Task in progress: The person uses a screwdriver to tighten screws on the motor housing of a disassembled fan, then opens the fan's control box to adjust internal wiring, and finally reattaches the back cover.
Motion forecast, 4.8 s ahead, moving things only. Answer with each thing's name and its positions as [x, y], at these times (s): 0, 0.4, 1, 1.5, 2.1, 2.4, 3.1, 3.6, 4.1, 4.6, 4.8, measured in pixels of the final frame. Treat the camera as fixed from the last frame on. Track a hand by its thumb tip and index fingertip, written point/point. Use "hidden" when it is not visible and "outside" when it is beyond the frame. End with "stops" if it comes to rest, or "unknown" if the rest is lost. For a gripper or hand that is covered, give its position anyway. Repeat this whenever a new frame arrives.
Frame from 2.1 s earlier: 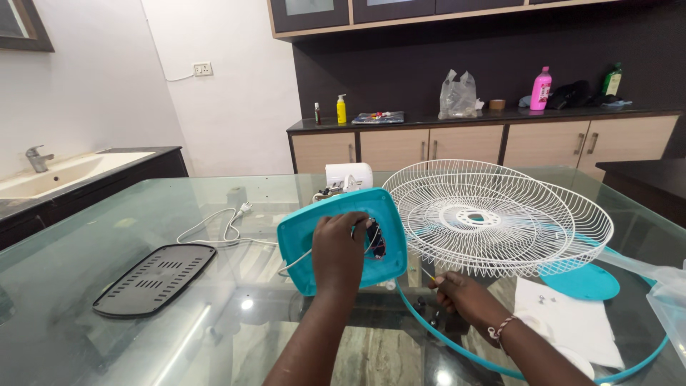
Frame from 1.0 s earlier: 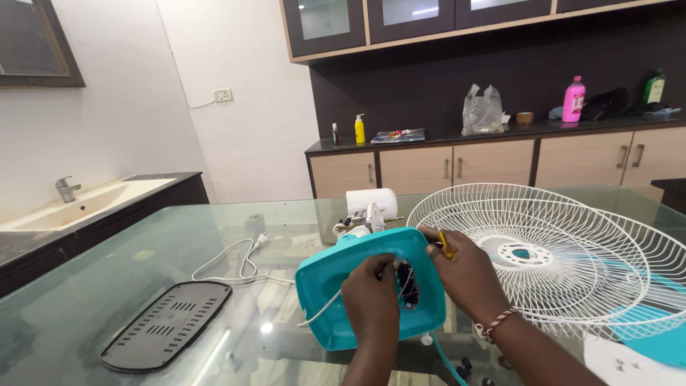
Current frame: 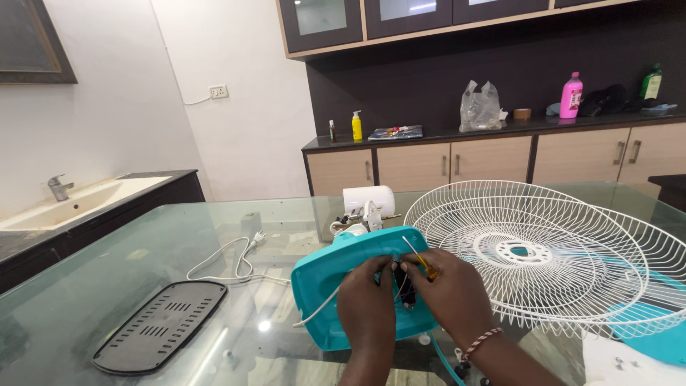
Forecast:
yellow-handled screwdriver: [422, 262] [422, 256] [419, 256] [417, 257] [414, 257] stops

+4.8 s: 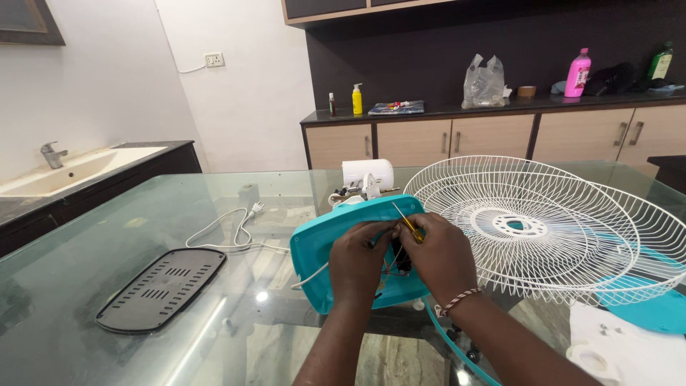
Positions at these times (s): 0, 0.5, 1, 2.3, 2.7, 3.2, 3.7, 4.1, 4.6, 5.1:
yellow-handled screwdriver: [411, 227] [425, 232] [415, 249] [414, 248] [412, 240] [420, 252] [423, 241] [422, 251] [412, 243] [410, 242]
right hand: [399, 228]/[406, 223] [417, 239]/[421, 225] [411, 256]/[409, 236] [402, 251]/[412, 237] [407, 250]/[412, 240] [408, 238]/[404, 245] [421, 245]/[421, 239] [412, 255]/[414, 239] [410, 250]/[409, 239] [413, 240]/[410, 240]

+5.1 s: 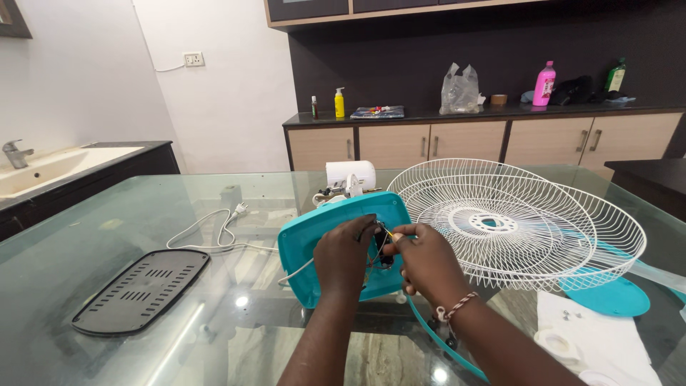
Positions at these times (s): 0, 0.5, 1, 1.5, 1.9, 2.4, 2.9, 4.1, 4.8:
yellow-handled screwdriver: [394, 237] [396, 241] [393, 236] [394, 236] [404, 248] [394, 235] [405, 248] [389, 232] [401, 245]

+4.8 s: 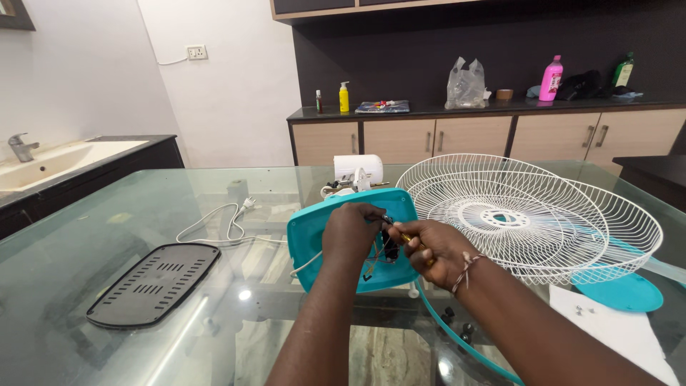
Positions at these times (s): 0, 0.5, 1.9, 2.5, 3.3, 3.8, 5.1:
yellow-handled screwdriver: [411, 240] [393, 223] [411, 245] [400, 228] [408, 241] [395, 224] [426, 244]
left hand: [383, 223]/[383, 210] [384, 223]/[382, 210] [383, 222]/[382, 211] [385, 222]/[383, 212] [381, 222]/[382, 211] [386, 221]/[384, 211] [367, 221]/[359, 214]
right hand: [398, 224]/[396, 230] [396, 230]/[403, 233] [396, 225]/[389, 229] [397, 232]/[397, 229] [397, 221]/[391, 222] [396, 227]/[399, 229] [417, 211]/[415, 213]

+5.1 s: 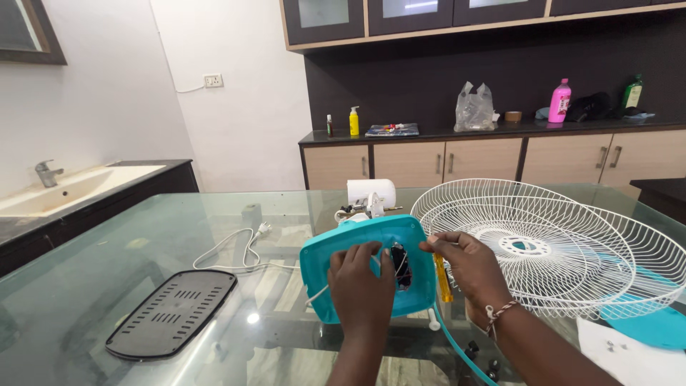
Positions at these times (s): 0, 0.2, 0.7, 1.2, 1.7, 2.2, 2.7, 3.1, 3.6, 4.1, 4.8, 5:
yellow-handled screwdriver: [442, 273] [423, 273] [394, 274] [388, 270] [389, 270] [391, 268] [390, 263] [385, 264] [382, 268] [378, 266] stops
left hand: [384, 251]/[376, 243] [397, 251]/[389, 253] [393, 282]/[385, 266] [390, 281]/[380, 267] [391, 280]/[382, 269] [393, 275]/[383, 266] [381, 295]/[380, 263] [380, 276]/[376, 264] [383, 273]/[379, 292] [377, 273]/[371, 283] stops
right hand: [432, 240]/[430, 241] [424, 243]/[427, 245] [409, 216]/[403, 200] [405, 222]/[393, 215] [407, 222]/[395, 215] [408, 222]/[395, 216] [409, 223]/[395, 216] [406, 225]/[393, 218] [403, 224]/[391, 217] stops

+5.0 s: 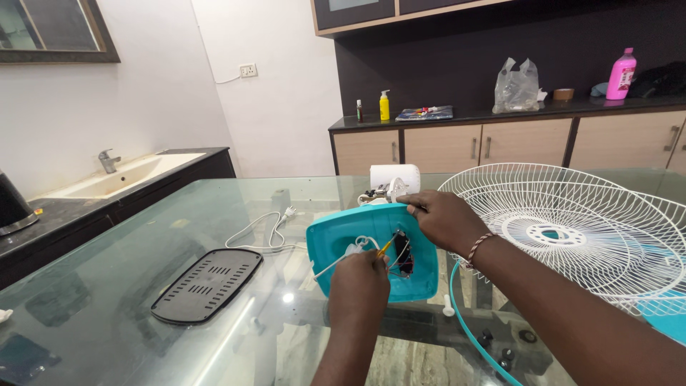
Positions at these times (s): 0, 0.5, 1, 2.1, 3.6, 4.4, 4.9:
yellow-handled screwdriver: [384, 250] [381, 252] [383, 250] [391, 257] [393, 265] [397, 249] [396, 253]
left hand: [383, 256]/[380, 263] [380, 256]/[378, 266] [383, 256]/[379, 264] [392, 258]/[401, 275] [385, 257]/[407, 262] [390, 251]/[413, 268] [395, 256]/[409, 271]

